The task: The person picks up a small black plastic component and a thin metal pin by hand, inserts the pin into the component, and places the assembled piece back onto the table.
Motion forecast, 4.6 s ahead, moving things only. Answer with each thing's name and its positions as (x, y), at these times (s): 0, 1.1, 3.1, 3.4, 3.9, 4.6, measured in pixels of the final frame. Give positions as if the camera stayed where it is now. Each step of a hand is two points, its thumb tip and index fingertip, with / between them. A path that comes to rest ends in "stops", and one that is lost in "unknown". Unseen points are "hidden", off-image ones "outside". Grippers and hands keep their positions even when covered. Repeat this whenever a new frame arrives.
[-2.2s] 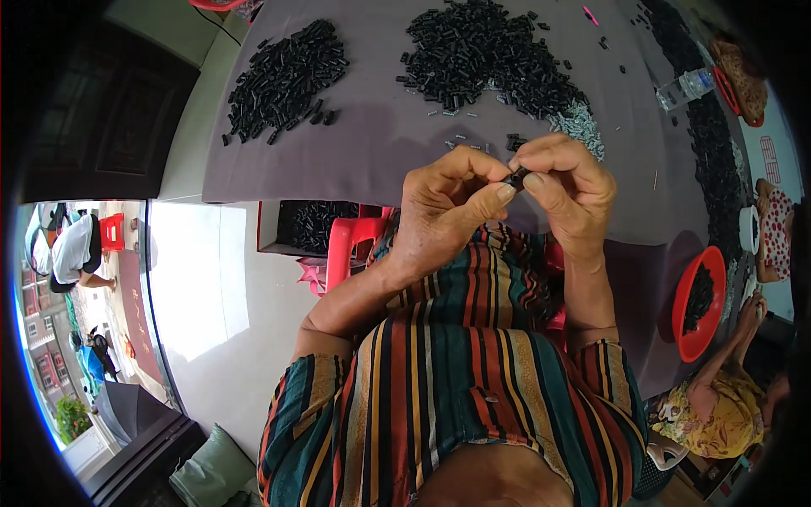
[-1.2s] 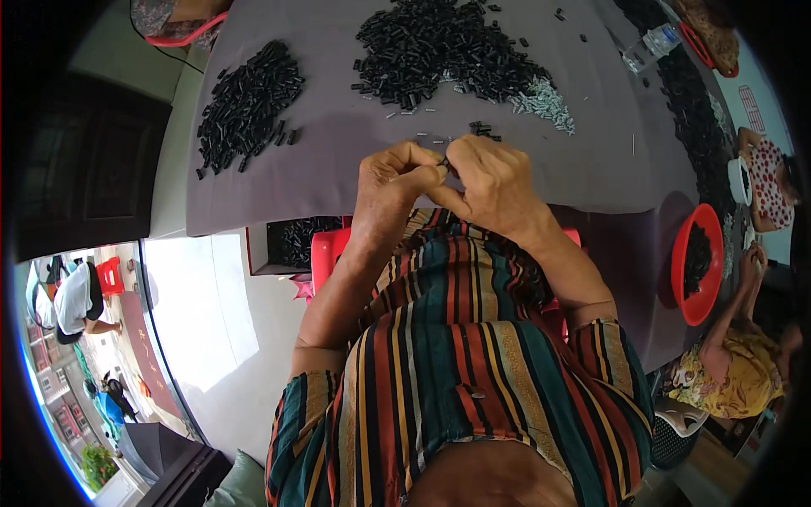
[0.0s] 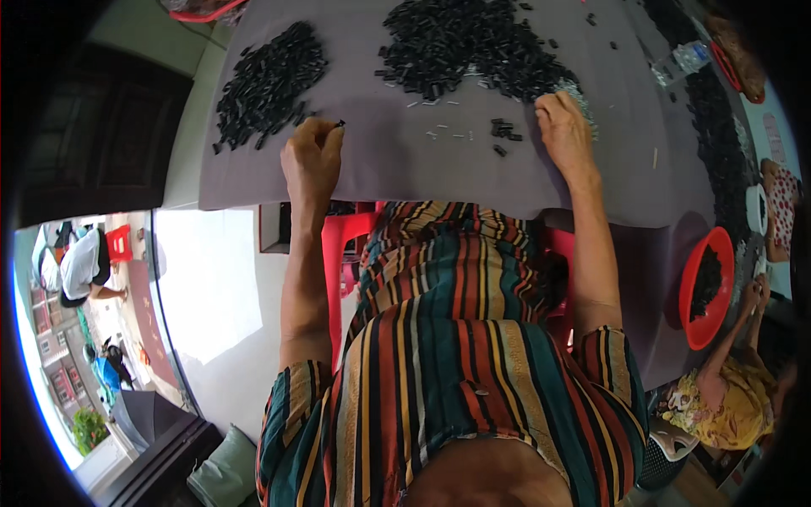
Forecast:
small black plastic component: (340, 124) (324, 134) stops
small black plastic component: hidden hidden (473, 135) (477, 149) (413, 125) (413, 126)
left hand: (338, 126)/(334, 125) (447, 132)/(442, 138) (468, 137)/(471, 130) (474, 148)/(478, 142) (407, 134)/(411, 123) (407, 132)/(412, 127)
right hand: (542, 107)/(543, 103) (460, 141)/(459, 127) (502, 129)/(503, 120) (486, 142)/(490, 136) (554, 93)/(548, 88) (506, 118)/(512, 114)

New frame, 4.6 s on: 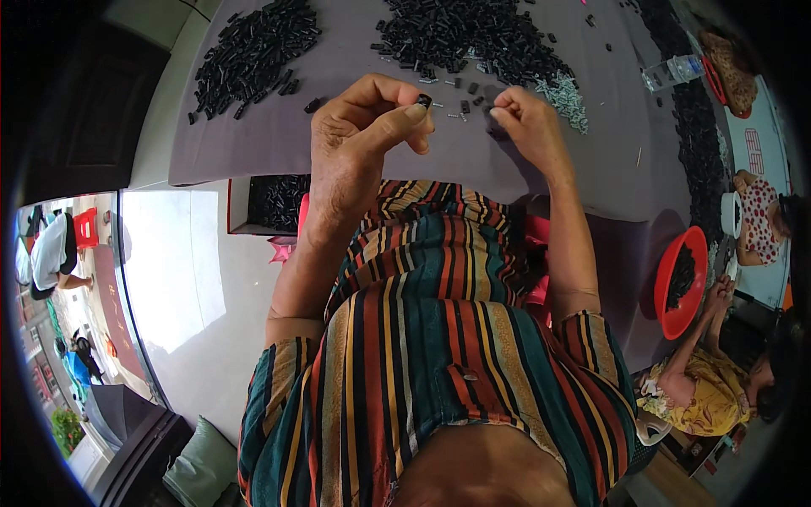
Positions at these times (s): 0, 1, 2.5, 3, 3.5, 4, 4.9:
small black plastic component: (423, 100) (437, 107) (483, 138) (486, 147) (486, 140) (484, 140) (480, 128)
left hand: (417, 106)/(421, 102) (435, 113)/(439, 108) (478, 145)/(475, 135) (483, 151)/(480, 146) (484, 145)/(486, 140) (485, 145)/(484, 138) (474, 132)/(478, 130)
right hand: (500, 107)/(507, 103) (480, 96)/(481, 84) (498, 127)/(498, 125) (502, 133)/(501, 134) (507, 120)/(497, 120) (496, 123)/(493, 118) (497, 118)/(482, 106)

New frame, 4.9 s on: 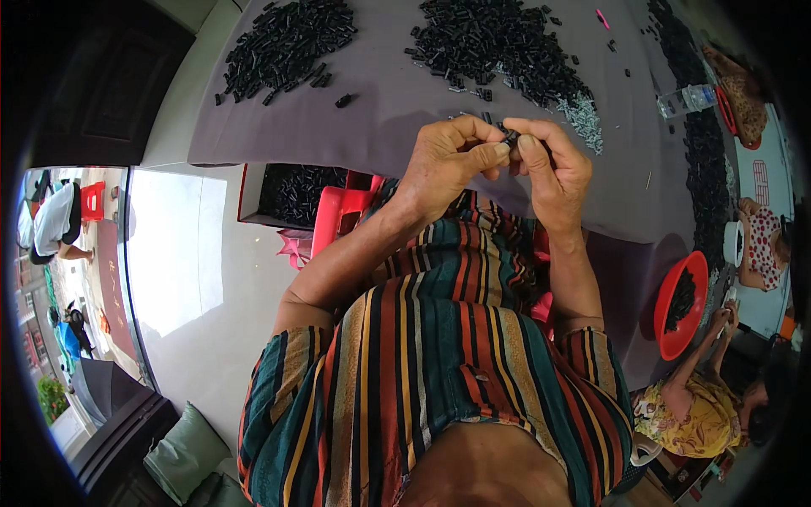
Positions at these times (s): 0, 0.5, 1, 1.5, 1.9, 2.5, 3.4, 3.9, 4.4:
small black plastic component: (511, 139) (500, 149) (445, 106) (395, 76) (375, 86) (346, 102) stops
small black plastic component: hidden hidden hidden hidden hidden (491, 98) (503, 154) (502, 189) (525, 228)
thin metal pin: hidden hidden hidden hidden hidden (521, 112) (521, 146) hidden hidden
left hand: (501, 143)/(503, 142) (491, 150)/(492, 150) (473, 157)/(475, 162) (396, 81)/(391, 79) (395, 71)/(400, 65) (485, 107)/(489, 98) (501, 159)/(504, 151) (502, 177)/(504, 178) (521, 228)/(522, 227)
right hand: (524, 132)/(510, 119) (485, 156)/(511, 147) (466, 159)/(489, 163) (552, 107)/(557, 108) (553, 104)/(561, 105) (527, 108)/(531, 106) (527, 147)/(528, 139) (511, 184)/(513, 175) (531, 125)/(531, 120)

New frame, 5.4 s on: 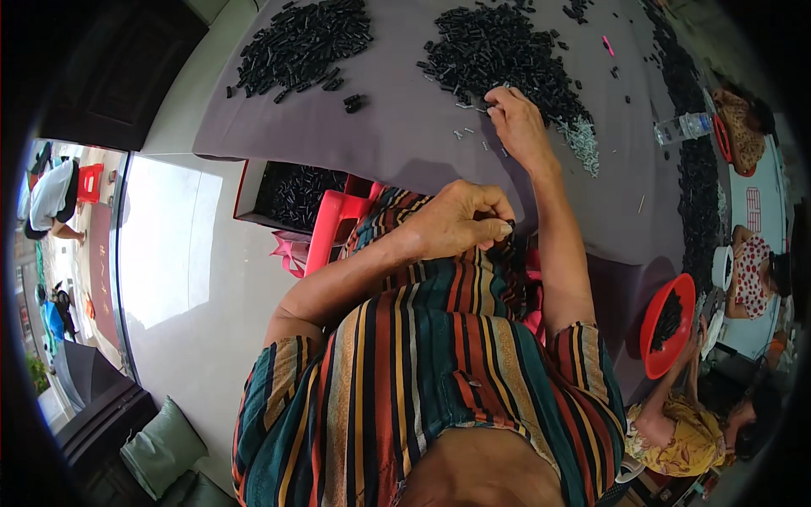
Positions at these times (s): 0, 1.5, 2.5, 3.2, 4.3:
small black plastic component: (511, 224) (493, 167) (502, 177) (493, 172) hidden
small black plastic cap: hidden (522, 143) (509, 173) hidden hidden
left hand: (507, 226)/(507, 225) (492, 172)/(493, 168) (497, 176)/(499, 178) (482, 174)/(487, 182) (480, 189)/(479, 194)
right hand: (497, 106)/(494, 94) (530, 140)/(522, 130) (515, 169)/(515, 162) (486, 185)/(506, 158) (463, 189)/(491, 194)

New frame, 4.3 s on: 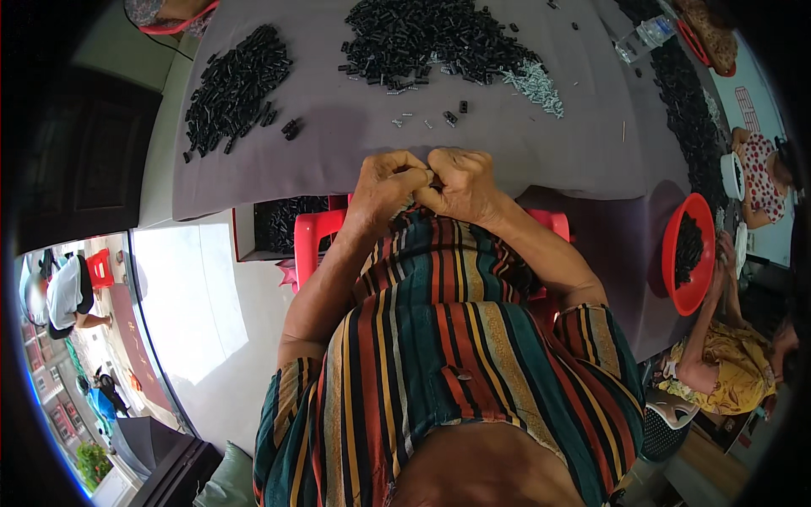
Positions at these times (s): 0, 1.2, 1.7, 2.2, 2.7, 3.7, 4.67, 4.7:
small black plastic component: hidden hidden hidden hidden hidden (445, 122) (458, 109) (458, 108)
left hand: (426, 173)/(429, 178) (282, 120)/(276, 118) (292, 131)/(289, 123) (288, 108)/(286, 94) (440, 108)/(441, 105) (446, 129)/(442, 116) (452, 113)/(446, 101) (450, 113)/(445, 102)
right hand: (412, 178)/(442, 174) (510, 80)/(511, 77) (508, 77)/(507, 72) (509, 71)/(511, 64) (502, 67)/(508, 70) (457, 106)/(452, 104) (467, 102)/(460, 96) (469, 100)/(463, 94)

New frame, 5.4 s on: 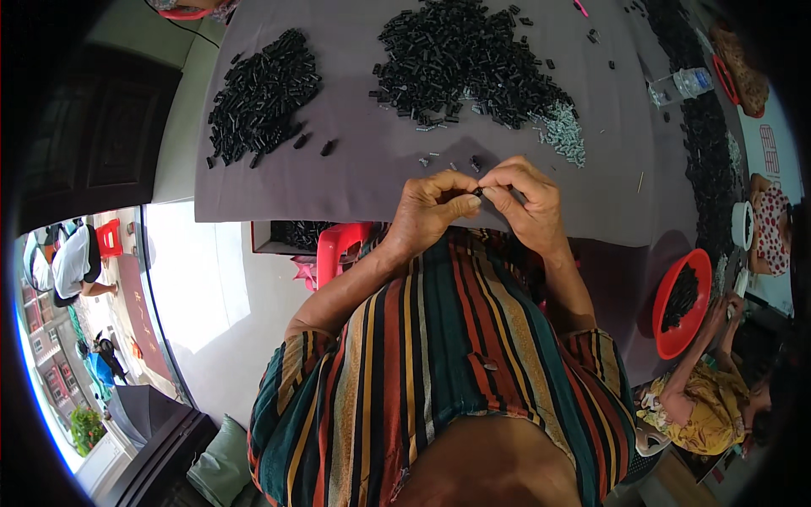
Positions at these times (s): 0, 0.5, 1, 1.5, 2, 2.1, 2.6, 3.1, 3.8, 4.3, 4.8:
small black plastic component: (478, 191) (459, 180) (468, 190) (470, 170) (487, 170) (487, 171) (481, 171) (479, 193) (370, 142) (347, 147) (326, 153)
small black plastic cap: hidden hidden hidden (488, 137) (491, 167) (491, 169) hidden hidden hidden hidden hidden
left hand: (476, 196)/(479, 188) (455, 181)/(459, 177) (464, 192)/(467, 189) (467, 173)/(469, 171) (485, 175)/(483, 171) (484, 177)/(482, 173) (476, 174)/(475, 176) (472, 192)/(476, 193) (366, 145)/(363, 143) (327, 123)/(326, 118) (445, 123)/(452, 118)
right hand: (487, 185)/(485, 177) (478, 166)/(471, 155) (467, 107)/(464, 97) (492, 132)/(490, 125) (496, 167)/(496, 158) (494, 169)/(494, 163) (481, 187)/(496, 159) (464, 195)/(490, 195) (453, 142)/(457, 135) (471, 117)/(476, 116) (509, 120)/(508, 115)

